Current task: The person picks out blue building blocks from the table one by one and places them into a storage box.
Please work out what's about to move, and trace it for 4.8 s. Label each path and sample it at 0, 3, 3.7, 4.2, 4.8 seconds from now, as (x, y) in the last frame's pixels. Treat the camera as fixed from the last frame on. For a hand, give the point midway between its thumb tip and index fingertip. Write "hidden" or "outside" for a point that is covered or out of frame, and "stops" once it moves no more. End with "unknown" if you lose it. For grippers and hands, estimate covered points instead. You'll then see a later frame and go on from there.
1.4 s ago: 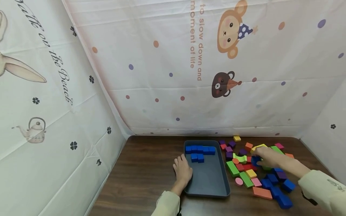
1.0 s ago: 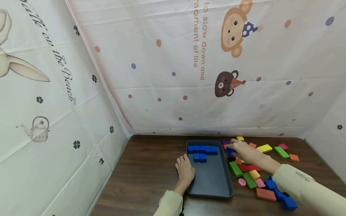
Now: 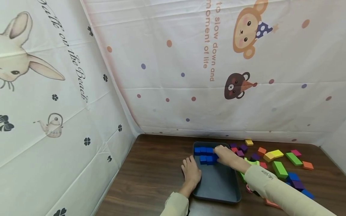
blue cube block: (293, 177) hidden (261, 156) (233, 159) (225, 159)

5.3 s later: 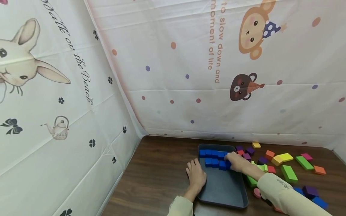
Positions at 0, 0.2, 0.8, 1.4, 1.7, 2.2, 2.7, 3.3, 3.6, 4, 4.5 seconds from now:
blue cube block: (291, 199) (291, 199) (291, 199) (291, 199) (291, 199) (291, 198) (290, 196) (273, 177) (255, 171) (229, 169) (215, 174)
right hand: (230, 165) (230, 166) (239, 161) (281, 184) (290, 197) (290, 203) (290, 200) (272, 182) (256, 176) (229, 174) (216, 178)

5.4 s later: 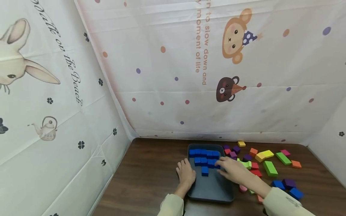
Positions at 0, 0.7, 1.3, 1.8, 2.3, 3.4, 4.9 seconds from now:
blue cube block: (278, 185) (278, 185) (270, 175) (264, 167) (243, 165) (216, 175) (213, 176)
right hand: (218, 171) (280, 184) unknown

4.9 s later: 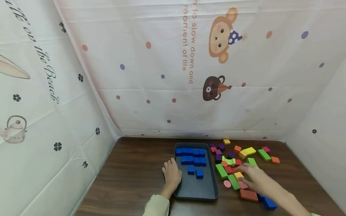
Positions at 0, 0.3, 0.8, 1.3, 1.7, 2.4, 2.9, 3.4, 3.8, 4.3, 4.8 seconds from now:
blue cube block: (261, 197) (261, 197) (260, 192) (255, 183) (255, 171) (224, 162) (210, 169) (207, 171) (205, 171) stops
right hand: (239, 179) (255, 177) (258, 197) (257, 187) (254, 174) (223, 165) (208, 172) (206, 175) stops

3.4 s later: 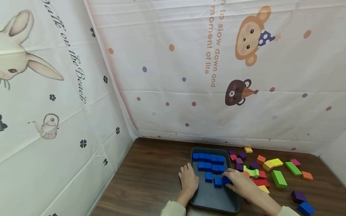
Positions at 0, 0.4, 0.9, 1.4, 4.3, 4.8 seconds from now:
blue cube block: (227, 180) (225, 180) (223, 180) (222, 180) (218, 181) (218, 181)

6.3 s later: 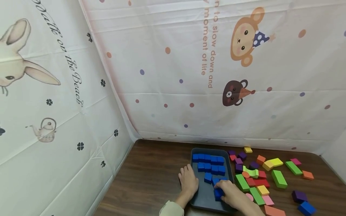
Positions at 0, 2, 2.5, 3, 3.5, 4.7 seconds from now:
blue cube block: (307, 209) hidden hidden (299, 198) (282, 191) (228, 184)

